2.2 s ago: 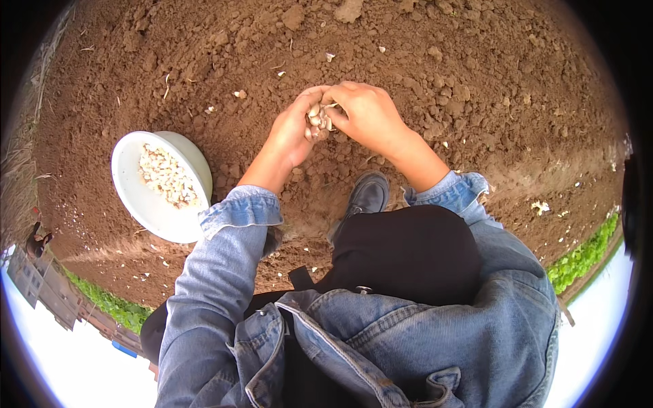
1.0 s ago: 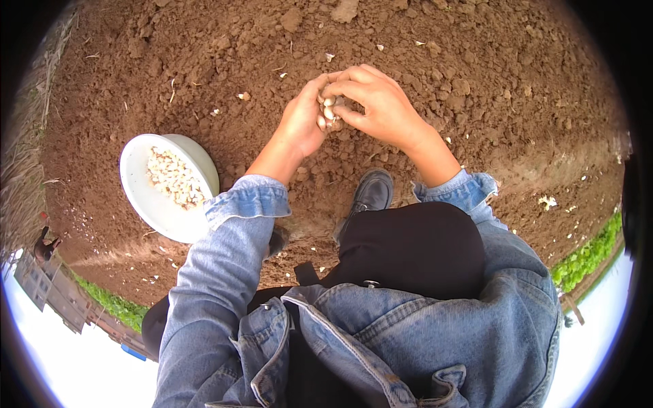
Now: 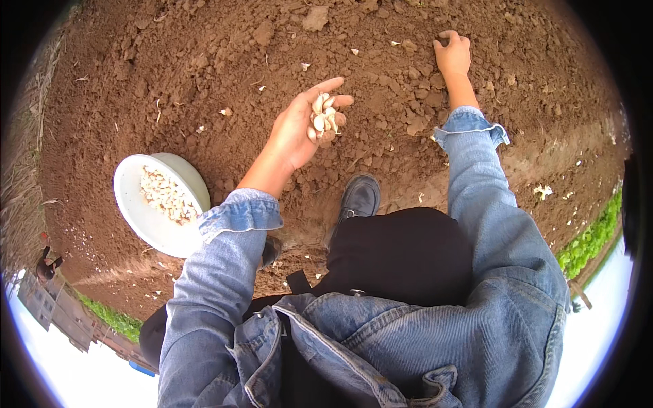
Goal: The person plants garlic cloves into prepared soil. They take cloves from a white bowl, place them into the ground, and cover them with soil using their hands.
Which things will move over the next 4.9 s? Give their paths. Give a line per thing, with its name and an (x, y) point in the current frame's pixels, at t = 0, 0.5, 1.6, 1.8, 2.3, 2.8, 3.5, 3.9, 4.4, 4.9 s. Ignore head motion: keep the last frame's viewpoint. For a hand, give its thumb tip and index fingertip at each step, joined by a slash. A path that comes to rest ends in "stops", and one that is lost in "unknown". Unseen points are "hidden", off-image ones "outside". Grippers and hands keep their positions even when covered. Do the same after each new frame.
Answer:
handful of garlic cloves: (323, 116) (321, 122) (321, 121) (324, 122) (334, 127) (343, 130) (323, 141) (316, 140) (313, 139) (301, 161)
garlic clove: (420, 40) (434, 40) stops
garlic clove: hidden (320, 103) (472, 43) (477, 39) (471, 41) stops
garlic clove: hidden hidden hidden hidden (344, 93) (338, 71) (352, 57) (496, 45) stops
left hand: (314, 90)/(339, 84) (303, 76)/(333, 90) (316, 97)/(337, 92) (324, 99)/(339, 90) (336, 95)/(348, 99) (354, 99)/(363, 104) (331, 116)/(337, 119) (324, 117)/(330, 118) (318, 115)/(325, 115) (306, 137)/(314, 137)
right hand: (435, 39)/(440, 35) (324, 110)/(321, 95) (469, 43)/(469, 39) (468, 41)/(472, 38) (347, 101)/(335, 89) (369, 100)/(369, 93) (352, 59)/(357, 56) (494, 44)/(498, 48) (488, 44)/(492, 40) (391, 62)/(414, 49)

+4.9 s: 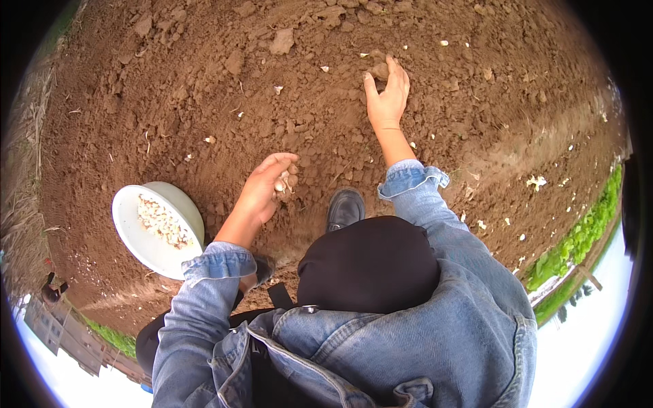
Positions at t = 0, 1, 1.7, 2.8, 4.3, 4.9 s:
handful of garlic cloves: (283, 182) (175, 287) (172, 284) (193, 253) (323, 190) (338, 185)
left hand: (285, 159)/(294, 158) (162, 262)/(172, 251) (161, 259)/(169, 249) (187, 219)/(198, 210) (330, 161)/(344, 164) (345, 168)/(355, 164)
right hand: (365, 75)/(388, 59) (215, 89)/(201, 63) (210, 165)/(183, 154) (385, 137)/(375, 112) (444, 128)/(446, 125) (456, 118)/(461, 120)

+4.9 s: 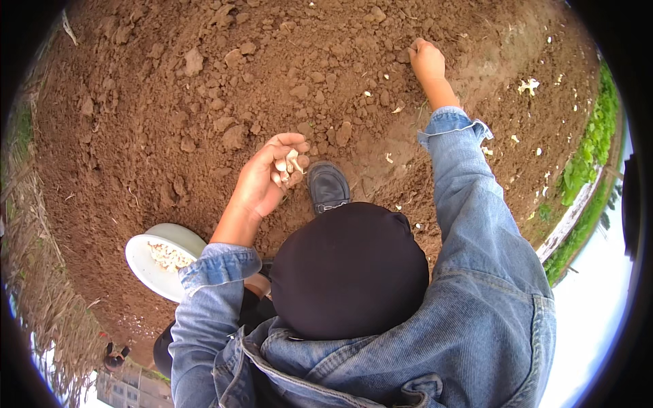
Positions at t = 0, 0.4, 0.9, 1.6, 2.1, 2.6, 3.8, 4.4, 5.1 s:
handful of garlic cloves: (287, 166) (288, 141) (293, 139) (287, 145) (291, 130) (288, 131) (293, 128) (276, 133) (276, 130)
garlic clove: hidden hidden (302, 129) (439, 36) (435, 36) stops
garlic clove: hidden hidden hidden hidden (298, 119) (298, 107) (423, 26) hidden hidden
left hand: (286, 147)/(297, 138) (276, 121)/(297, 116) (285, 116)/(301, 114) (280, 126)/(292, 122) (281, 112)/(304, 103) (280, 110)/(301, 95) (288, 110)/(303, 104) (272, 117)/(283, 111) (273, 114)/(283, 109)
right hand: (409, 49)/(414, 49) (401, 40)/(408, 33) (314, 131)/(313, 124) (440, 37)/(438, 34) (433, 31)/(435, 28) (305, 110)/(302, 100) (426, 27)/(418, 21) (460, 18)/(459, 17) (454, 19)/(458, 19)

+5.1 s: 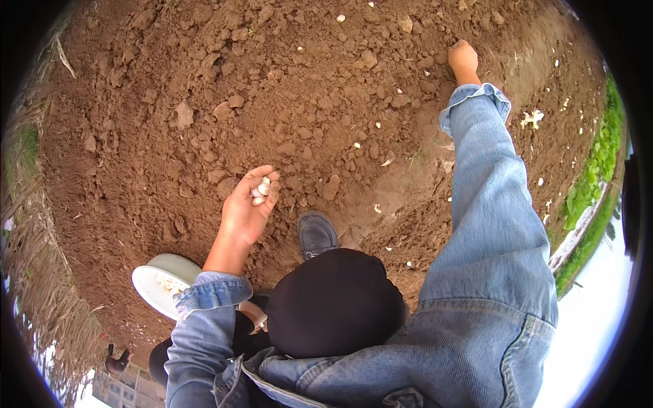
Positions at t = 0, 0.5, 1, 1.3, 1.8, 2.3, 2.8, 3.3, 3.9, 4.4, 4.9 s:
white bowl of garlic cloves: (168, 286) (168, 286) (168, 286) (168, 286) (168, 286) (168, 286) (190, 267) (173, 242) (178, 233) stops
handful of garlic cloves: (260, 191) (256, 198) (247, 206) (243, 212) (185, 243) hidden hidden hidden hidden (122, 354) (120, 349)
left hand: (257, 176)/(266, 169) (252, 183)/(262, 175) (242, 192)/(252, 183) (238, 197)/(249, 187) (180, 223)/(191, 218) (135, 326)/(135, 320) (198, 312)/(197, 313) (177, 291)/(183, 282) (116, 314)/(115, 301) (112, 348)/(106, 335) (108, 347)/(102, 333)
right hand: (450, 46)/(454, 45) (367, 58)/(379, 43) (397, 72)/(410, 48) (353, 125)/(360, 100) (318, 218)/(313, 205) (350, 205)/(346, 187) (363, 173)/(362, 166) (361, 181)/(358, 170) (317, 158)/(335, 156) (207, 174)/(205, 165) (215, 208)/(215, 200)

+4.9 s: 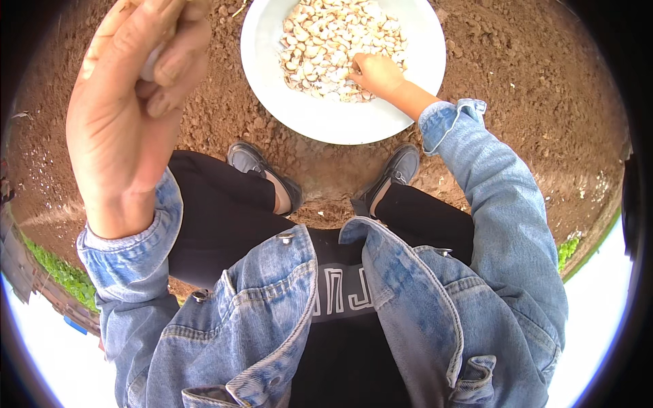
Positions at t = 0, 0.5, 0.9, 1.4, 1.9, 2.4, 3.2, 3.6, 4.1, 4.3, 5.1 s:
handful of garlic cloves: (151, 64) (128, 104) (135, 103) (148, 104) (148, 109) (141, 115) (143, 113) (163, 92) (155, 93) (232, 71) (214, 86)
few garlic cloves: hidden (361, 60) (352, 52) (341, 43) (337, 60) (333, 77) hidden hidden (341, 31) hidden hidden
left hand: (134, 20)/outside (92, 64)/(145, 17) (92, 71)/(149, 36) (97, 82)/(157, 53) (96, 87)/(159, 59) (84, 97)/(148, 68) (84, 96)/(150, 73) (95, 73)/(166, 57) (102, 55)/(178, 45) outside/(276, 9) (243, 26)/(258, 7)
right hand: (354, 75)/(360, 70) (360, 49)/(355, 56) (319, 75)/(318, 63) (327, 47)/(328, 57) (322, 80)/(321, 82) (337, 82)/(322, 85) (319, 37)/(323, 44) (300, 64)/(307, 57) (327, 2)/(317, 13) unknown

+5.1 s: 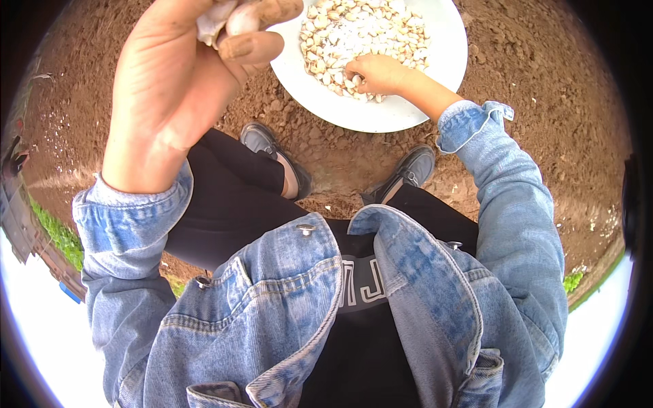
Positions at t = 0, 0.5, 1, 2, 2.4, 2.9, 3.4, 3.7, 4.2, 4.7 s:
handful of garlic cloves: (227, 20) (221, 19) (232, 18) (251, 6) (231, 5) outside outside outside outside (221, 3)
few garlic cloves: (354, 81) (358, 51) hidden hidden hidden hidden hidden hidden hidden hidden
right hand: (357, 85)/(349, 76) (350, 43)/(344, 54) (337, 81)/(332, 73) unknown

